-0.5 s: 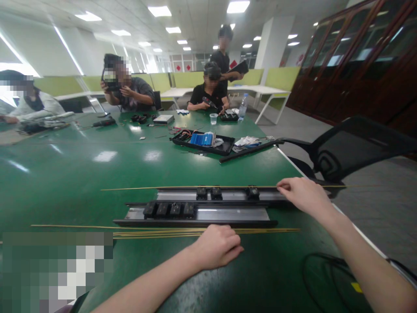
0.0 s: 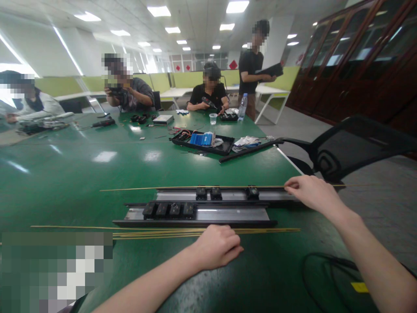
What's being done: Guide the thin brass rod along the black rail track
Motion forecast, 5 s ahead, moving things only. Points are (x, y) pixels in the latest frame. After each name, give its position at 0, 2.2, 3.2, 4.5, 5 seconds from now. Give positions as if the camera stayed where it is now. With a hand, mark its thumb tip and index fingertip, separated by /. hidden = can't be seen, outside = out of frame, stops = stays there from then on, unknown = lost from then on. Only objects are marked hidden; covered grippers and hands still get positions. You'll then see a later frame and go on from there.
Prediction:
right hand: (287, 188)/(285, 188) (334, 186)/(336, 185) (346, 186)/(352, 184) (356, 183)/(366, 183) (362, 184)/(371, 185)

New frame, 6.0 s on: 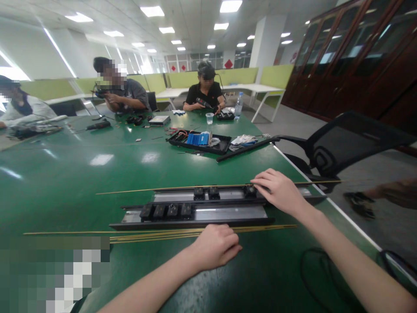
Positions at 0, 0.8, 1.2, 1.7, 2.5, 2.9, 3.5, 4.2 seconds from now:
right hand: (257, 187)/(249, 186) (257, 185)/(254, 186) (260, 185)/(257, 186) (260, 185)/(258, 186) (263, 185)/(261, 186) (263, 184)/(261, 186) (269, 184)/(267, 186) (275, 183)/(273, 185)

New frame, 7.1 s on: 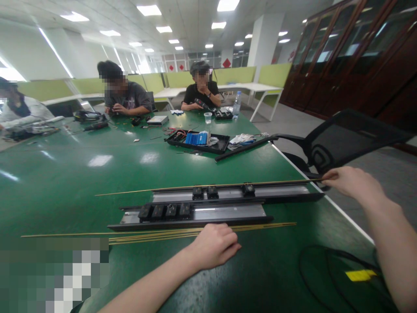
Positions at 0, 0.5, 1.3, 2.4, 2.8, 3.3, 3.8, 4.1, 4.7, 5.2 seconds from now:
right hand: (323, 180)/(325, 179) (330, 177)/(334, 178) (333, 176)/(342, 176) unknown

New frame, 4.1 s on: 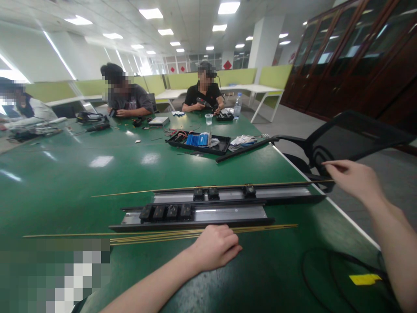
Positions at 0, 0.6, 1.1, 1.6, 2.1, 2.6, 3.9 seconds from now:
right hand: (327, 166)/(326, 166) (261, 188)/(256, 188) (257, 186)/(253, 186) (257, 185)/(255, 186) (258, 185)/(258, 187) (261, 184)/(259, 187) (266, 184)/(265, 186)

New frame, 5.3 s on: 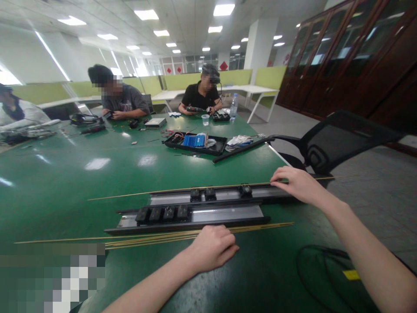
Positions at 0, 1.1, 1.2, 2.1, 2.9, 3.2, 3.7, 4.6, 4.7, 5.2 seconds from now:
right hand: (272, 183)/(272, 184) (295, 181)/(296, 181) (297, 181)/(298, 181) (316, 179)/(319, 179) (335, 176)/(337, 176) (337, 176)/(342, 174) (343, 178)/(349, 176) (355, 181)/(361, 175) (356, 181)/(360, 174) (314, 168)/(309, 166)

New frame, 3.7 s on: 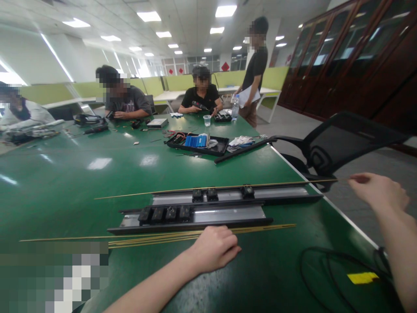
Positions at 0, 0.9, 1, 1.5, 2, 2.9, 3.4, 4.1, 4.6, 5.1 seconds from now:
right hand: (346, 179)/(352, 178) (359, 182)/(365, 176) (360, 182)/(364, 175) (317, 170)/(312, 167) (258, 188)/(253, 188) (255, 186)/(252, 187) (255, 186)/(252, 188) (257, 185)/(254, 187) (257, 185)/(256, 187) (261, 185)/(258, 188)

